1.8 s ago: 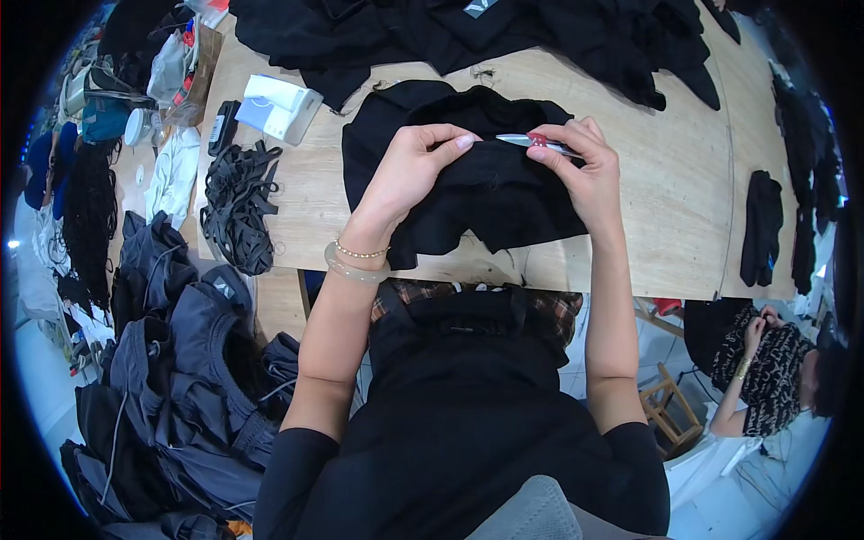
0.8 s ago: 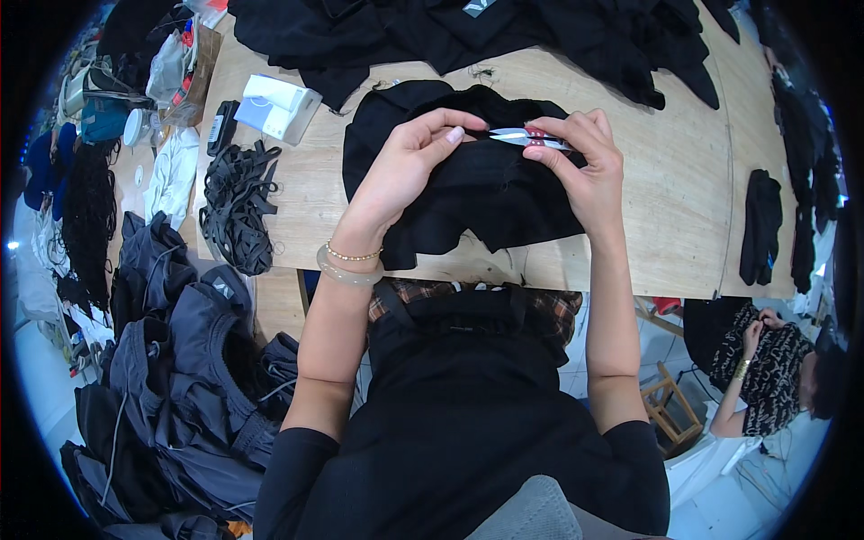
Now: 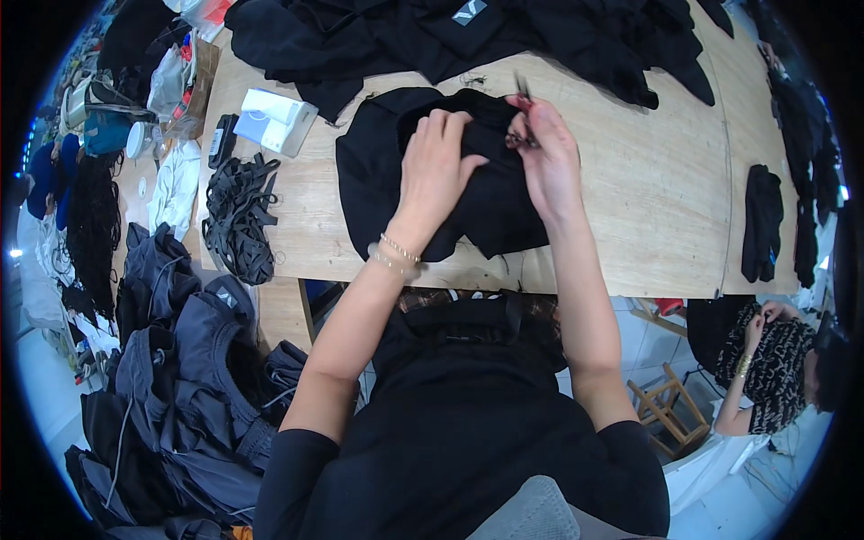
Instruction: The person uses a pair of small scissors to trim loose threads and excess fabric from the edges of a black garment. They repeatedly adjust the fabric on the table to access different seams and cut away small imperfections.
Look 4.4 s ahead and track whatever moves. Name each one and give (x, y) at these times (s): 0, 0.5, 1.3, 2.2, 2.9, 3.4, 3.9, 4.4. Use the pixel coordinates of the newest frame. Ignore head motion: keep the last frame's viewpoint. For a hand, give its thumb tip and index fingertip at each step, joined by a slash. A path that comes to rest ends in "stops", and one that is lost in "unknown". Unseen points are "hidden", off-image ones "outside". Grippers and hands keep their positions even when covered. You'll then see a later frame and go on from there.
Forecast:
small red-handled thread scissors: (522, 103) (523, 122) stops
left hand: (480, 149)/(467, 121) (442, 134)/(436, 144) (448, 146)/(437, 141) (457, 149)/(443, 148) (453, 150)/(441, 153) (453, 161)/(446, 157) (378, 140)/(383, 144) (452, 162)/(447, 155)
right hand: (533, 107)/(511, 99) (532, 129)/(516, 120) stops

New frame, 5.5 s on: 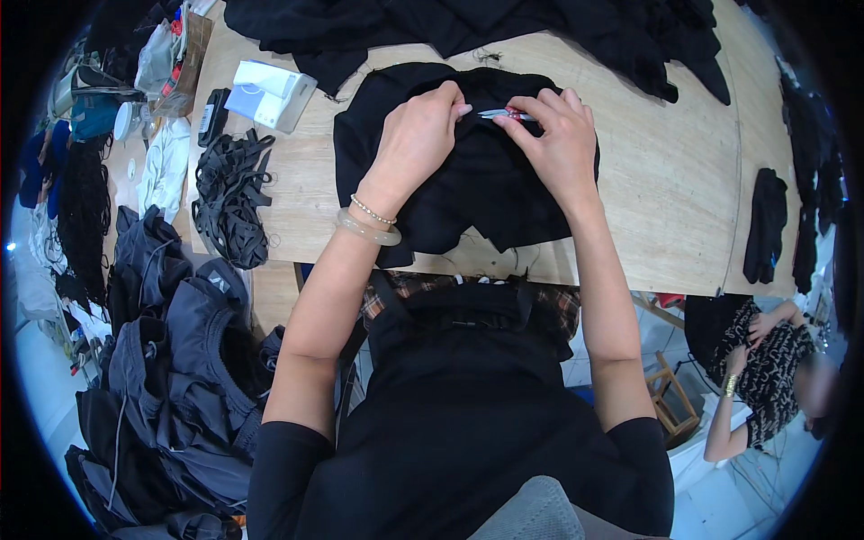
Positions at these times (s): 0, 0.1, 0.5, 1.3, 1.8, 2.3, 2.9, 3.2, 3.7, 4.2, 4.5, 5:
small red-handled thread scissors: (510, 115) (511, 113) (504, 112) (530, 117) (508, 121) (503, 118) (504, 120) (494, 121) (494, 118) (593, 92) (581, 103) (527, 107)
left hand: (462, 104)/(454, 108) (462, 104)/(454, 108) (463, 106)/(455, 108) (465, 128)/(456, 120) (458, 106)/(450, 110) (462, 105)/(454, 108) (463, 104)/(455, 107) (463, 103)/(455, 107) (459, 101)/(451, 105) (546, 247)/(538, 240) (482, 149)/(480, 116) (454, 111)/(452, 113)
right hand: (500, 121)/(516, 109) (502, 119)/(519, 106) (495, 121)/(510, 108) (518, 123)/(528, 113) (497, 126)/(512, 118) (490, 127)/(505, 114) (494, 128)/(509, 115) (483, 129)/(498, 117) (485, 126)/(501, 112) (583, 90)/(586, 87) (571, 102)/(574, 100) (517, 115)/(529, 105)

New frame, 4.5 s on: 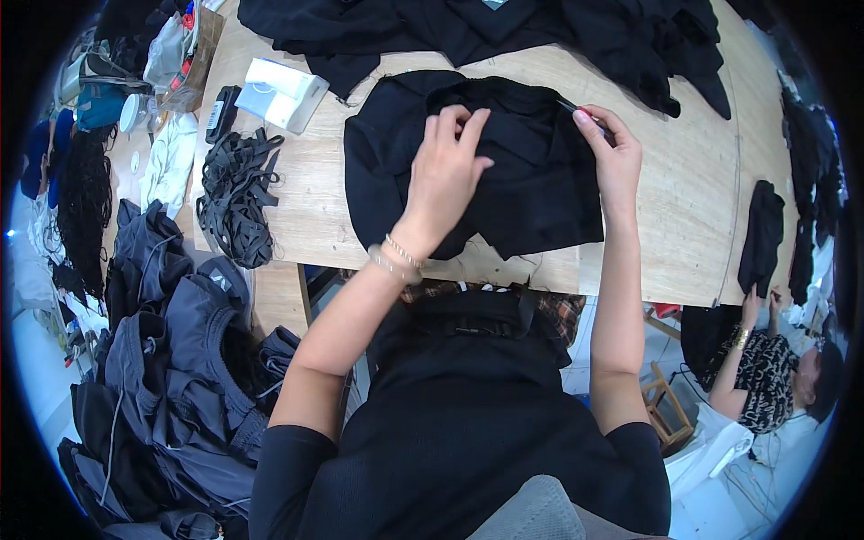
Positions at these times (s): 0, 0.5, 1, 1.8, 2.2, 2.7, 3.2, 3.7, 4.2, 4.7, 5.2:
small red-handled thread scissors: (586, 116) (535, 119) (501, 127) (559, 124) (581, 138) (566, 161) (565, 160) (562, 161) (576, 154) (600, 117) (528, 144)
left hand: (490, 158)/(489, 127) (464, 121)/(461, 122) (459, 110)/(456, 116) (469, 137)/(477, 144) (485, 146)/(487, 151) (504, 154)/(506, 151) (504, 158)/(503, 153) (509, 163)/(505, 156) (509, 163)/(508, 157) (498, 158)/(495, 162) (506, 154)/(513, 156)
right hand: (577, 115)/(580, 113) (524, 126)/(536, 117) (491, 135)/(504, 122) (540, 133)/(543, 107) (552, 141)/(559, 127) (544, 171)/(567, 147) (542, 170)/(565, 148) (539, 169)/(562, 149) (550, 163)/(572, 141) (573, 112)/(572, 119) (534, 147)/(540, 133)

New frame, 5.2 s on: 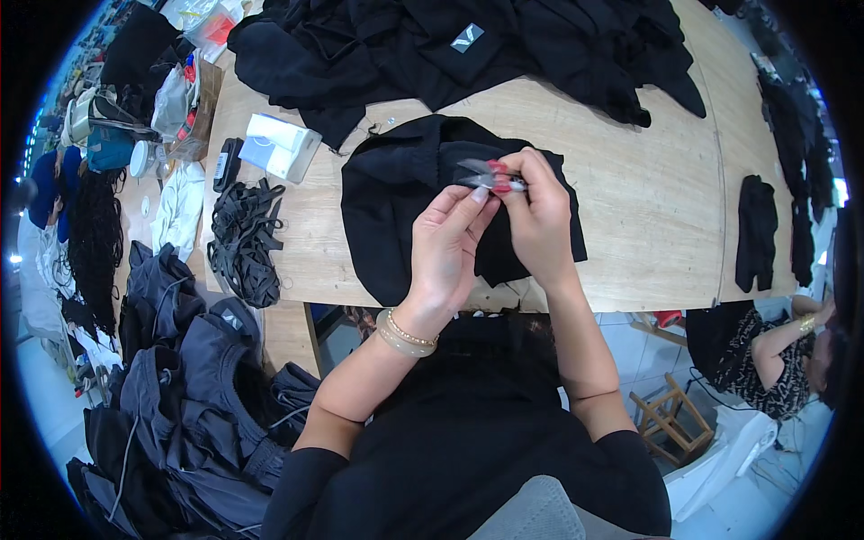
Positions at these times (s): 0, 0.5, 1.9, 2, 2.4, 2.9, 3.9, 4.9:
small red-handled thread scissors: (497, 177) (502, 204) (533, 189) (527, 187) (612, 171) (546, 176) (526, 180) (591, 184)
left hand: (476, 189)/(483, 190) (480, 191)/(486, 193) (469, 183)/(476, 185) (470, 183)/(477, 188) (443, 243)/(422, 257) (450, 233)/(453, 235) (468, 208)/(466, 227) (357, 180)/(370, 170)
right hand: (502, 180)/(506, 166) (505, 185)/(503, 174) (520, 201)/(539, 179) (518, 198)/(536, 180) (616, 177)/(600, 185) (551, 186)/(545, 179) (521, 188)/(534, 175) (577, 176)/(570, 169)

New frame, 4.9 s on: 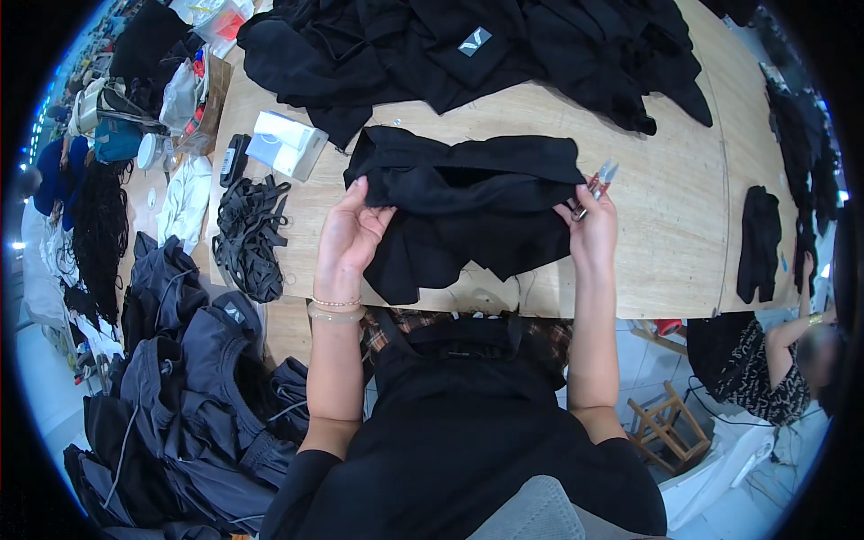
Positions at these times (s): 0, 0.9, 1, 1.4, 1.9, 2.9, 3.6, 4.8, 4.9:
small red-handled thread scissors: (594, 190) (577, 178) (584, 175) (550, 157) (546, 158) (494, 174) (490, 177) (603, 168) (613, 184)
left hand: (361, 181)/(374, 171) (391, 187)/(383, 189) (432, 194)/(428, 189) (467, 213)/(469, 191) (462, 217)/(467, 206) (461, 198)/(464, 192) unknown
right hand: (580, 181)/(574, 175) (570, 179)/(566, 183) (577, 171)/(571, 175) (534, 155)/(522, 162) (530, 154)/(519, 162) (490, 187)/(498, 174) (486, 189)/(495, 173) (585, 160)/(597, 181) (588, 173)/(595, 191)

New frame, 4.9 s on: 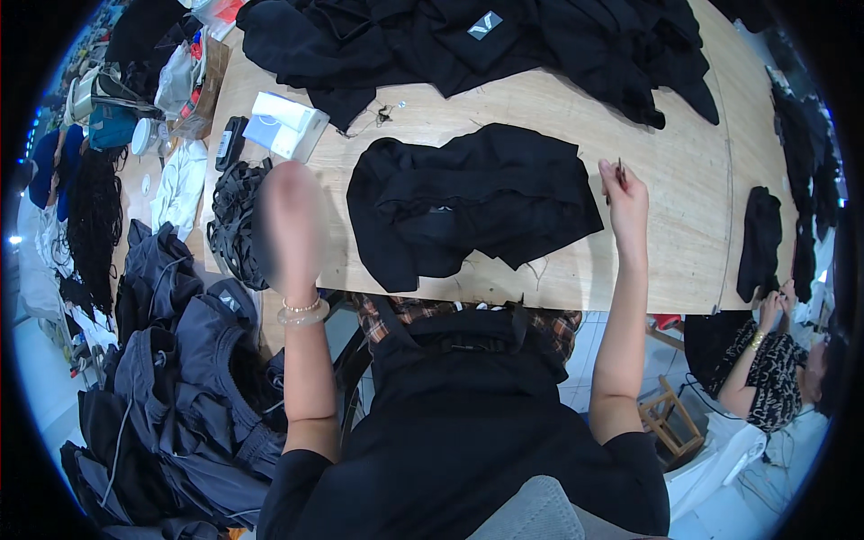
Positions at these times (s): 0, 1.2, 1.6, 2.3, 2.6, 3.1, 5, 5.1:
small red-handled thread scissors: (621, 177) (533, 134) (533, 132) (482, 209) (471, 223) (462, 215) (476, 211) (474, 210)
left hand: (308, 173)/(315, 168) (449, 170)/(448, 156) (427, 183)/(427, 186) (434, 227)/(439, 231) (438, 231)/(442, 233) (437, 231)/(439, 231) (452, 216)/(462, 223) (453, 216)/(463, 224)
right hand: (596, 164)/(603, 183) (515, 128)/(493, 136) (515, 129)/(495, 137) (487, 211)/(491, 226) (471, 222)/(481, 240) (460, 212)/(471, 231) (476, 209)/(488, 229) (475, 208)/(486, 228)

